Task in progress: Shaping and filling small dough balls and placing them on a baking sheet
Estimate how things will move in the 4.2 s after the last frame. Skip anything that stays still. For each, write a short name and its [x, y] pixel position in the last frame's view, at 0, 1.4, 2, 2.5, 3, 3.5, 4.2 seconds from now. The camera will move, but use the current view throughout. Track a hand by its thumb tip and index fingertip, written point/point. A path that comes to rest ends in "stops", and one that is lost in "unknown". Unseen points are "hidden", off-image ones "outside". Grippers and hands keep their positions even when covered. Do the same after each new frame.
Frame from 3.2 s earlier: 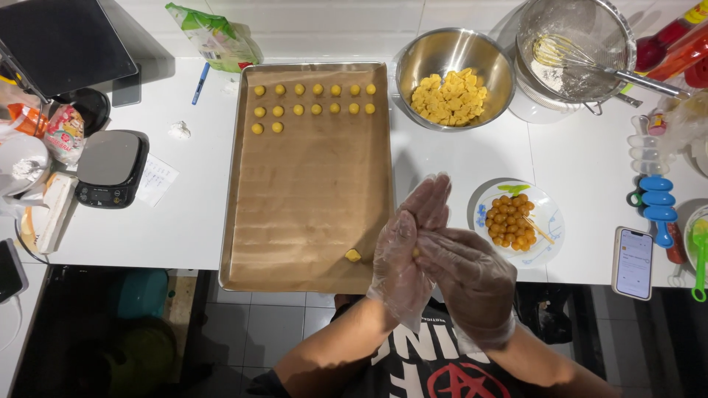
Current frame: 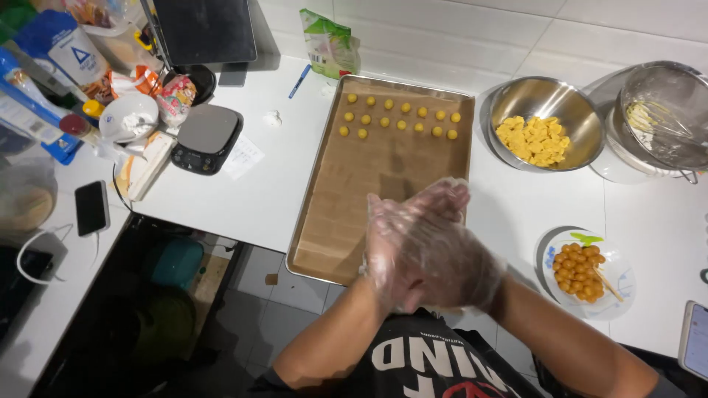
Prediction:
small yellow dough ball: hidden hidden hidden [371, 223] [369, 233] [371, 237] [374, 244]
left hand: [391, 194]/[444, 173] [366, 201]/[431, 184] [354, 268]/[340, 186] [366, 179]/[394, 163] [344, 190]/[377, 161] [354, 194]/[387, 163] [354, 208]/[380, 169]
right hand: [388, 321]/[367, 236] [379, 301]/[371, 209] [371, 269]/[355, 179] [419, 244]/[429, 166] [373, 237]/[374, 216] [372, 235]/[381, 215] [388, 258]/[399, 217]

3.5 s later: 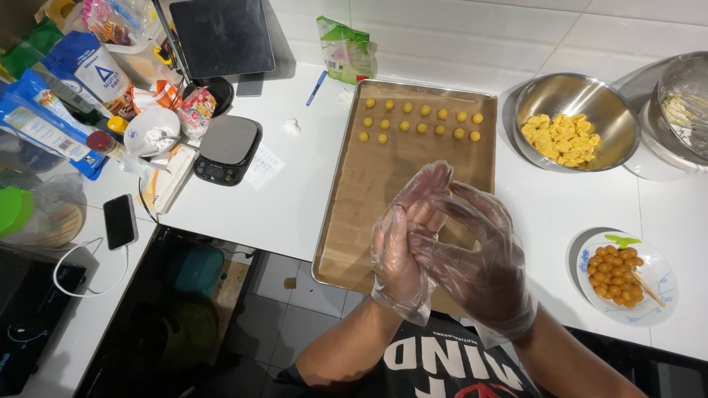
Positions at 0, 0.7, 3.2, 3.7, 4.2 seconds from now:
left hand: [397, 208]/[428, 173] [398, 223]/[423, 181] [397, 246]/[465, 222] [471, 258]/[528, 287] [614, 372]/outside
right hand: [414, 247]/[425, 228] [434, 272]/[445, 230] [399, 359]/[364, 255] outside/[477, 299] outside

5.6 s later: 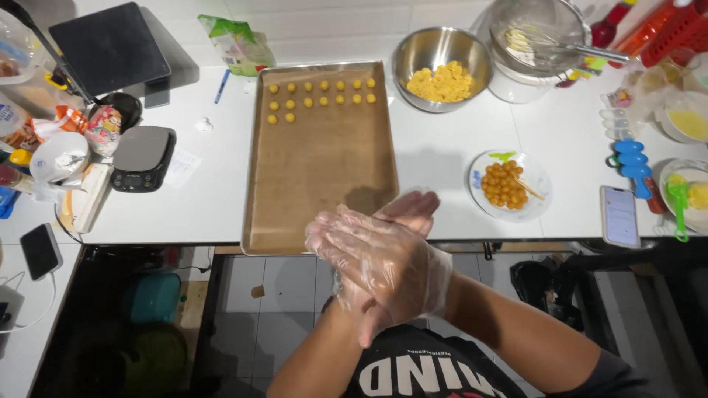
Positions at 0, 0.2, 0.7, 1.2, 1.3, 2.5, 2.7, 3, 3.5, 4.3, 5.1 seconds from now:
small yellow dough ball: hidden [337, 227] [241, 200] [237, 214] [231, 221] [243, 216] [233, 207] [235, 205] [254, 186] [325, 151] [337, 146]
left hand: [379, 190]/[327, 204] [317, 187]/[352, 179] [239, 162]/[259, 138] [240, 167]/[275, 161] [232, 169]/[278, 160] [234, 180]/[252, 166] [226, 175]/[250, 155] [209, 176]/[241, 149] [235, 148]/[274, 135] [309, 113]/[336, 96] [324, 118]/[345, 99]
right hand: [413, 316]/[381, 222] [387, 242]/[355, 165] [263, 224]/[271, 176] [240, 226]/[214, 188] [223, 225]/[206, 203] [225, 194]/[218, 169] [229, 215]/[209, 184] [236, 219]/[237, 182] [274, 206]/[249, 152] [337, 155]/[338, 153] [352, 141]/[345, 126]

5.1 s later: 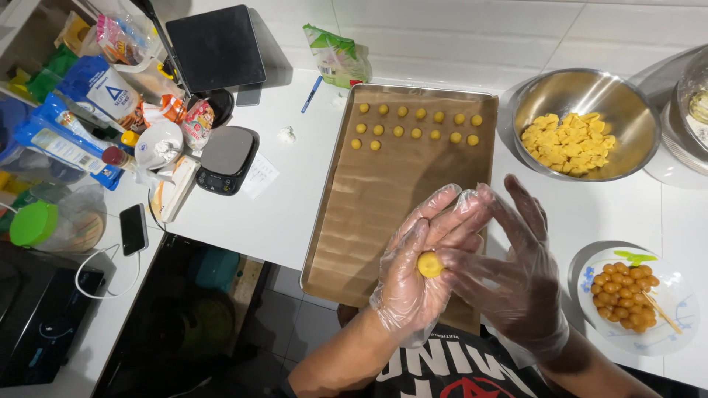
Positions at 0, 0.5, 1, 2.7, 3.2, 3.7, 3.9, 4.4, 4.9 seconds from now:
small yellow dough ball: [429, 264] [365, 239] hidden hidden [311, 223] [308, 234] [317, 234] [317, 229] [310, 234]
left hand: [421, 225]/[450, 195] [363, 196]/[401, 178] [287, 248]/[350, 193] [322, 165]/[357, 172] [309, 178]/[349, 171] [308, 192]/[340, 184] [292, 195]/[334, 182] [277, 201]/[322, 173] [290, 187]/[333, 169]
right hand: [449, 264]/[447, 254] [370, 260]/[389, 218] [356, 257]/[340, 187] [285, 276]/[277, 182] [320, 247]/[324, 205] [297, 288]/[300, 218] [308, 267]/[311, 216] [311, 245]/[318, 213] [309, 259]/[317, 207]

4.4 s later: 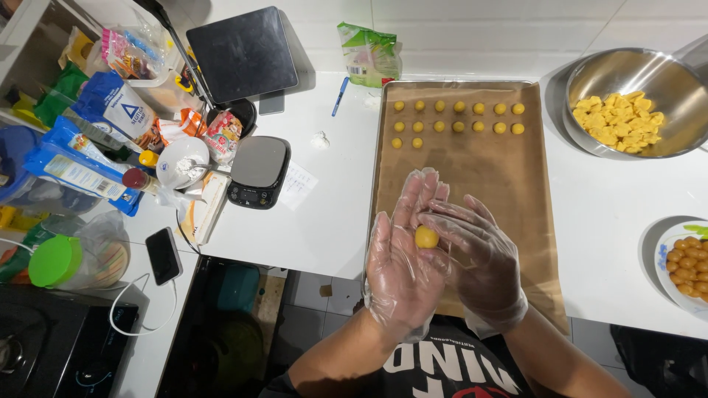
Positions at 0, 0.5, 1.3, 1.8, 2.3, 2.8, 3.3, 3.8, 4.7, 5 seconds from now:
small yellow dough ball: [426, 237] [419, 243] [432, 259] [423, 251] [425, 252] [421, 247] [424, 249] [395, 254] [346, 261] [325, 255]
left hand: [379, 212]/[419, 177] [393, 195]/[433, 171] [400, 201]/[450, 185] [367, 223]/[407, 178] [361, 226]/[407, 176] [385, 199]/[436, 175] [395, 200]/[442, 178] [382, 196]/[434, 179] [349, 201]/[389, 208] [307, 202]/[364, 194]
right hand: [416, 255]/[428, 220] [416, 270]/[430, 213] [423, 275]/[422, 248] [420, 271]/[436, 233] [423, 266]/[424, 235] [425, 279]/[441, 220] [428, 265]/[406, 232] [399, 253]/[387, 227] [338, 277]/[338, 240] [321, 279]/[348, 227]

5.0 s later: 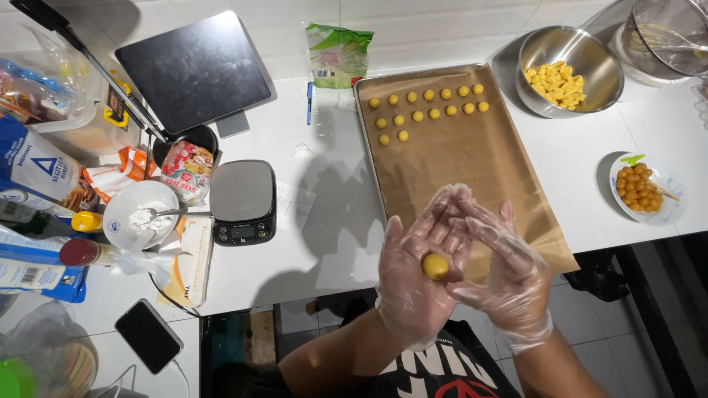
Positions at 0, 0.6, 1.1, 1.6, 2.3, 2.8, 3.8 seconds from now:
small yellow dough ball: [435, 266] [425, 278] [447, 244] [469, 192] [443, 148] [421, 138] [420, 136]
left hand: [397, 217]/[452, 194] [370, 237]/[421, 197] [397, 212]/[439, 172] [426, 168]/[453, 139] [387, 175]/[402, 155] [362, 208]/[376, 181] [357, 219]/[374, 190]
right hand: [439, 292]/[470, 230] [410, 300]/[422, 250] [437, 273]/[443, 221] [462, 214]/[465, 175] [445, 157]/[436, 140] [420, 145]/[415, 132] [420, 140]/[420, 128]

